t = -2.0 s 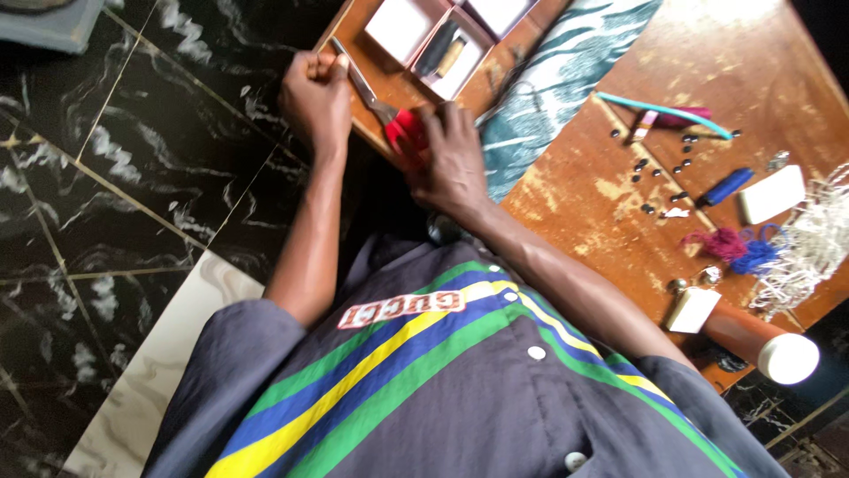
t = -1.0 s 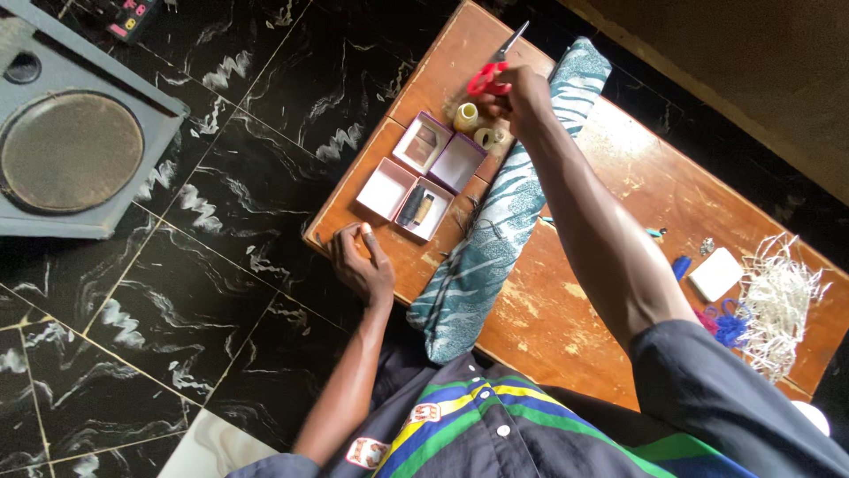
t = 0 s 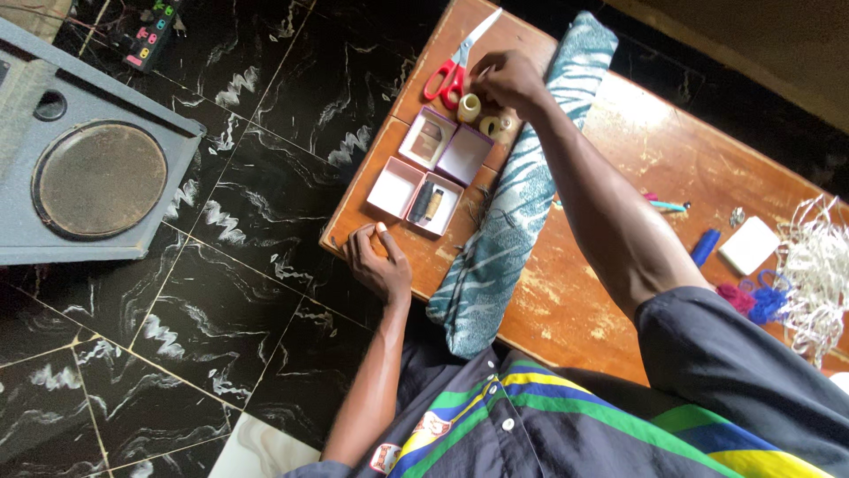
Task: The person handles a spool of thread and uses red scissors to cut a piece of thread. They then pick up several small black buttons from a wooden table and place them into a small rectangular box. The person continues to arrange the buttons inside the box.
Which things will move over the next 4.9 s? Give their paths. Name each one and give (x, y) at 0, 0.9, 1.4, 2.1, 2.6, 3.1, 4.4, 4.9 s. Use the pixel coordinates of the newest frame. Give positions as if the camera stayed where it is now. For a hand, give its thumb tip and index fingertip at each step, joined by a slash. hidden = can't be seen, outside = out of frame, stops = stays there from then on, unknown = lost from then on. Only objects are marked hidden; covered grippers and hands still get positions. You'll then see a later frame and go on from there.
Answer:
small pink box with white interior: (395, 187) (395, 187) (395, 187) (395, 187) (395, 187) (395, 187) (379, 175) (359, 184)
left hand: (379, 225)/(378, 230) (487, 290)/(504, 266) (532, 292)/(543, 282) (545, 298)/(550, 288) (545, 295)/(548, 286) (551, 290)/(554, 283) (365, 198)/(334, 189) (335, 197)/(333, 195)
right hand: (475, 76)/(473, 75) (594, 314)/(590, 310) (606, 311)/(609, 303) (556, 250)/(577, 219) (561, 245)/(574, 222) (670, 348)/(686, 340) (592, 277)/(595, 276) (596, 280)/(599, 280)

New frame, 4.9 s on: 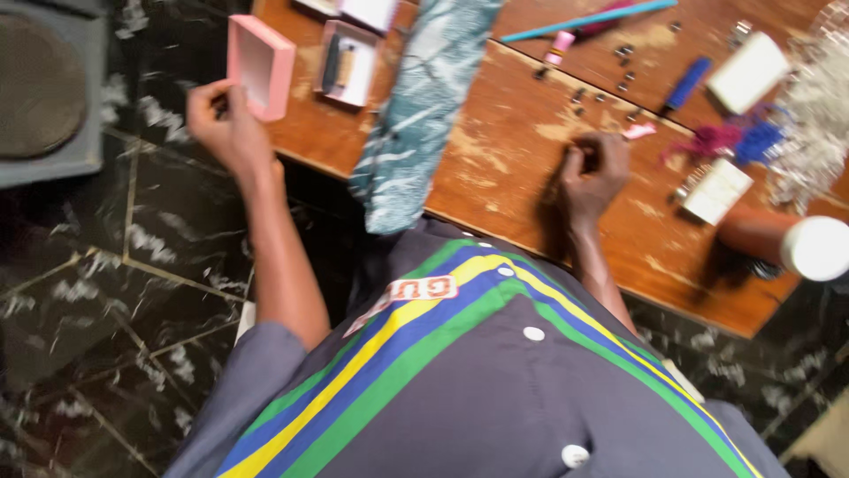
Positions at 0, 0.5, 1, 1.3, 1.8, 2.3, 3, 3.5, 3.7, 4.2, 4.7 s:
small pink box with white interior: (261, 66) (515, 148) (529, 150) stops
small black button: (578, 112) (578, 112) (579, 117) (571, 130) (525, 152) stops
small black button: (600, 97) (600, 97) (600, 97) (600, 97) (600, 97) (589, 95) (515, 159) stops
small black button: hidden hidden hidden hidden hidden hidden (602, 134) (560, 155) (527, 168) (505, 170) (505, 170)
small black button: hidden hidden hidden hidden hidden hidden (607, 118) (607, 118) (607, 118) (602, 120) (545, 165)
left hand: (239, 89)/(235, 87) (476, 153)/(462, 158) (500, 175)/(513, 108) (498, 178)/(515, 113) stops
right hand: (578, 145)/(580, 145) (573, 135)/(577, 135) (567, 118)/(572, 115) (569, 132)/(574, 135) (572, 138)/(571, 139) (592, 96)/(595, 87) (602, 142)/(601, 138) (561, 157)/(563, 155) (550, 158)/(550, 157) (602, 131)/(605, 117) (552, 164)/(548, 160)

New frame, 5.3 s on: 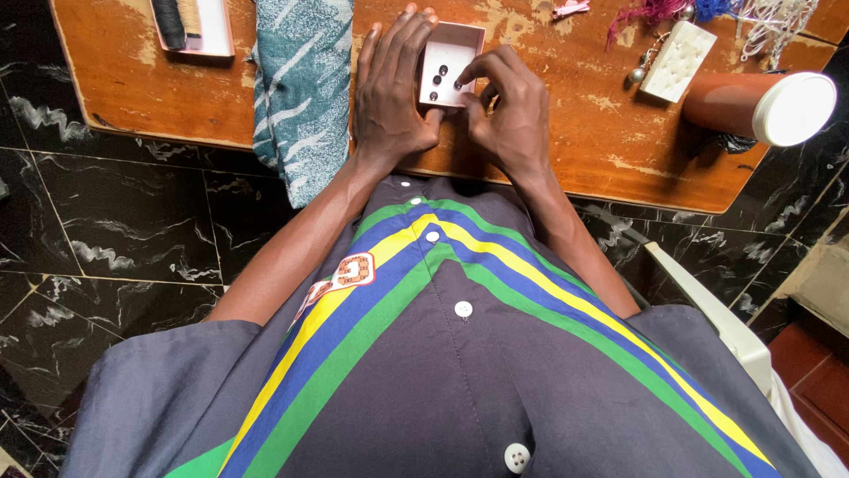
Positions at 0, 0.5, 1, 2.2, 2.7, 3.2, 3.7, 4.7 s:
small black button: (436, 80) (436, 80) (436, 80) (436, 80) (436, 80) (445, 97) (443, 96) (449, 88)
small black button: (458, 85) (450, 94) (439, 93) stops
right hand: (466, 93)/(466, 78) (460, 132)/(459, 76) (457, 134)/(446, 77) (457, 131)/(443, 70) (460, 129)/(445, 72) (464, 136)/(452, 76) (463, 137)/(453, 77) (460, 114)/(460, 91)

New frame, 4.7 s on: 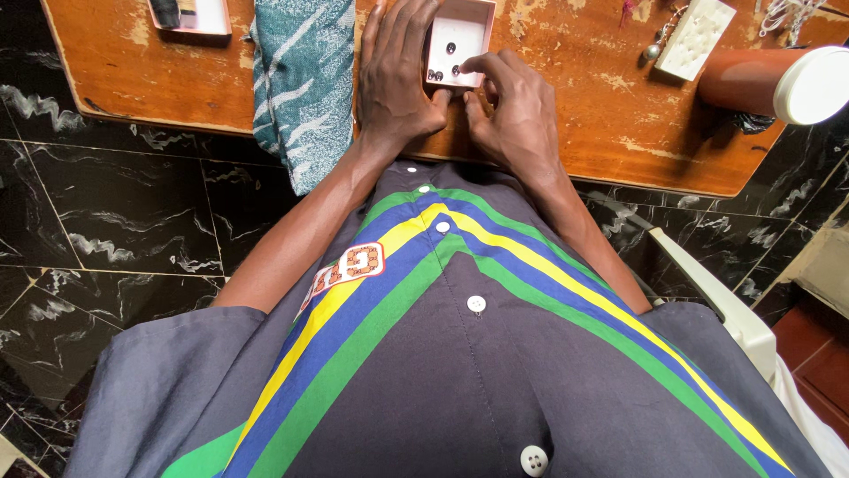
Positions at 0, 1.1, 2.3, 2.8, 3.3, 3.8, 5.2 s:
small black button: (451, 48) (452, 47) (458, 81) stops
right hand: (467, 98)/(467, 73) (454, 103)/(456, 50) (469, 114)/(468, 74) (461, 115)/(449, 58) (457, 112)/(438, 57) (461, 117)/(438, 68) outside

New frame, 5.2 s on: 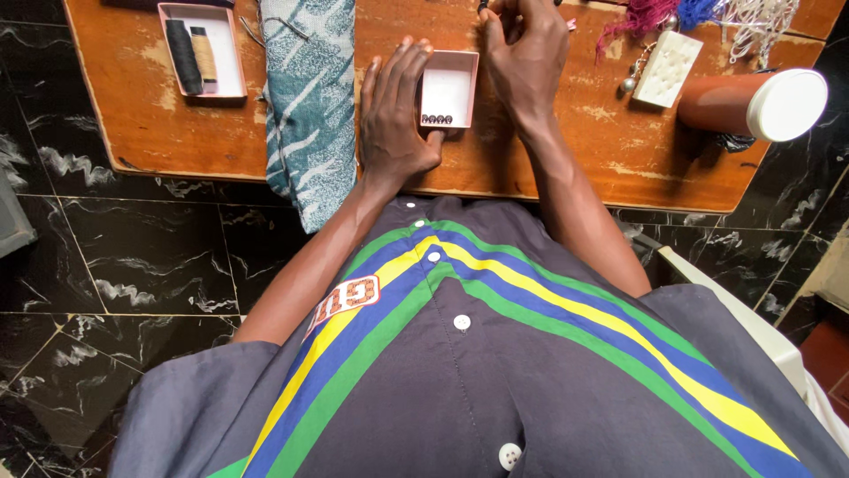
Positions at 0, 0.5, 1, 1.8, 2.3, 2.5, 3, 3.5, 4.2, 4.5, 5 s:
small black button: (484, 7) (491, 65) (454, 116) (453, 121) stops
small black button: hidden hidden hidden hidden hidden hidden hidden (547, 17) (439, 111) (430, 109) (428, 113)
right hand: (494, 13)/(497, 15) (494, 62)/(499, 68) (465, 112)/(464, 101) (466, 155)/(463, 121) (464, 155)/(462, 119) (466, 155)/(462, 116) (469, 139)/(467, 102) (554, 18)/(559, 23) (444, 113)/(448, 105) (444, 108)/(448, 99) (441, 118)/(441, 108)

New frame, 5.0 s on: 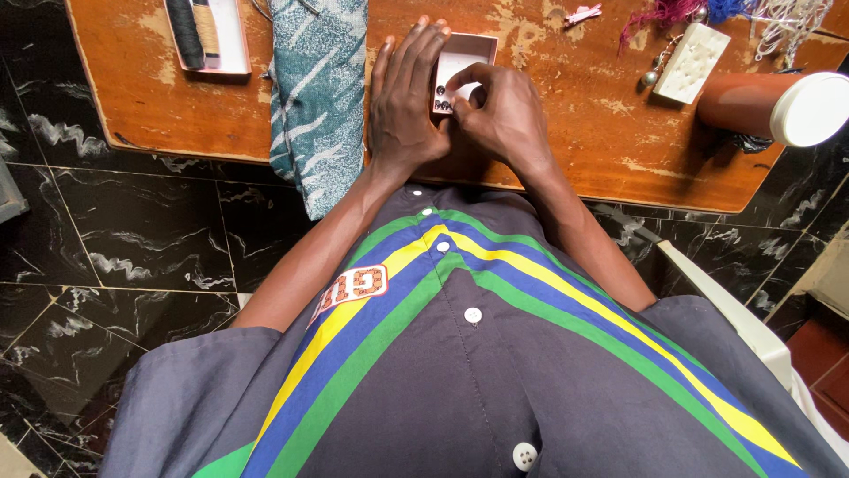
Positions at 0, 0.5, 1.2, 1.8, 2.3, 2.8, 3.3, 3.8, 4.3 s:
small black button: hidden hidden hidden outside (508, 44) (452, 87) stops
right hand: (455, 97)/(455, 86) (456, 103)/(452, 89) (453, 104)/(449, 90) outside (513, 46)/(511, 44) (466, 82)/(466, 70) (471, 87)/(471, 77) (462, 86)/(470, 71) (468, 87)/(470, 81)

